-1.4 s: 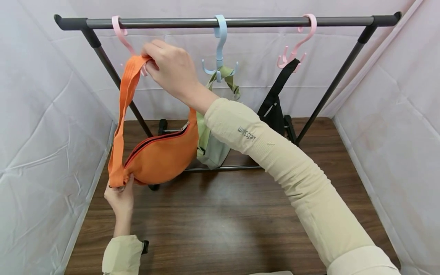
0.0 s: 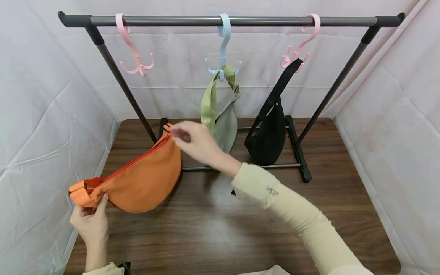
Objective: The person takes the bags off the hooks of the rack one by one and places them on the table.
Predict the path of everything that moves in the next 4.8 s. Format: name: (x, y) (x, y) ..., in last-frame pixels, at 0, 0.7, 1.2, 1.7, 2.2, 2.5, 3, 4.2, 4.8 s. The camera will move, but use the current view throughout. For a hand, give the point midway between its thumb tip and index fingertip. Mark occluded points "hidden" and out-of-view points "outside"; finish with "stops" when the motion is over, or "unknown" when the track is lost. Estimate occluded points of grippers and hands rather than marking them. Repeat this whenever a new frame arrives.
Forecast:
orange crescent bag: (140, 180) (126, 193) (134, 195) (136, 194) (139, 192) (141, 192) (140, 193) (160, 198) (160, 198)
left hand: (103, 188) (77, 202) (84, 199) unknown
right hand: (170, 134) (180, 163) (182, 173) (181, 184) (176, 190) (177, 192) (178, 193) (202, 180) (212, 177)

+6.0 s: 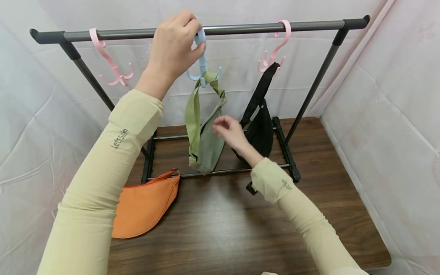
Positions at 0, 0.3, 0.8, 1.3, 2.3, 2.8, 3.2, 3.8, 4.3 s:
green crescent bag: (208, 141) (208, 141) (206, 140) (207, 143) (213, 153) (215, 153) (211, 148) (213, 152) (209, 152)
left hand: (196, 40) (197, 39) (195, 40) (195, 40) (197, 40) (191, 93) (181, 147) (189, 176) (190, 177)
right hand: (210, 126) (218, 88) (211, 78) (217, 58) (214, 51) (212, 56) (211, 51) (208, 49) (206, 50)

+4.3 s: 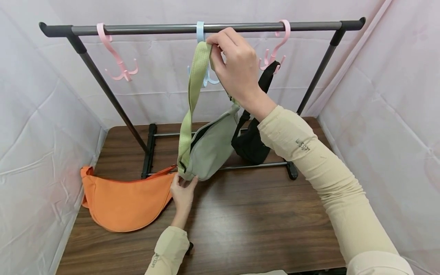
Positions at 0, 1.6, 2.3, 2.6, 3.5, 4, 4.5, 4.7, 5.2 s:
green crescent bag: (209, 147) (187, 165) (185, 167) (180, 173) (160, 158) (161, 163) (168, 168) (171, 174) (182, 190)
left hand: (190, 171) (150, 181) (148, 181) (147, 181) (120, 175) (120, 178) (126, 182) (130, 185) (144, 196)
right hand: (210, 47) (209, 82) (206, 99) (209, 115) (210, 147) (200, 144) unknown

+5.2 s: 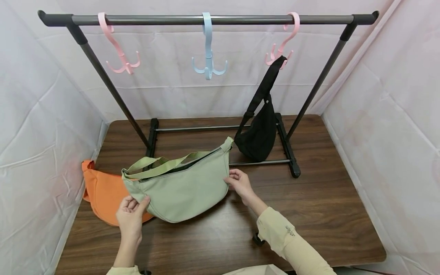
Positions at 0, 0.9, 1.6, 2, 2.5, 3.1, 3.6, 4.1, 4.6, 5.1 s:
green crescent bag: (184, 187) (216, 187) stops
left hand: (146, 192) (178, 181) (181, 177) (180, 177) (180, 176) (180, 176) (178, 175) (183, 140) (236, 69) (279, 30)
right hand: (220, 174) (249, 181) (248, 181) (247, 181) (247, 182) (246, 182) (248, 181) (267, 171) (272, 166) (270, 166)

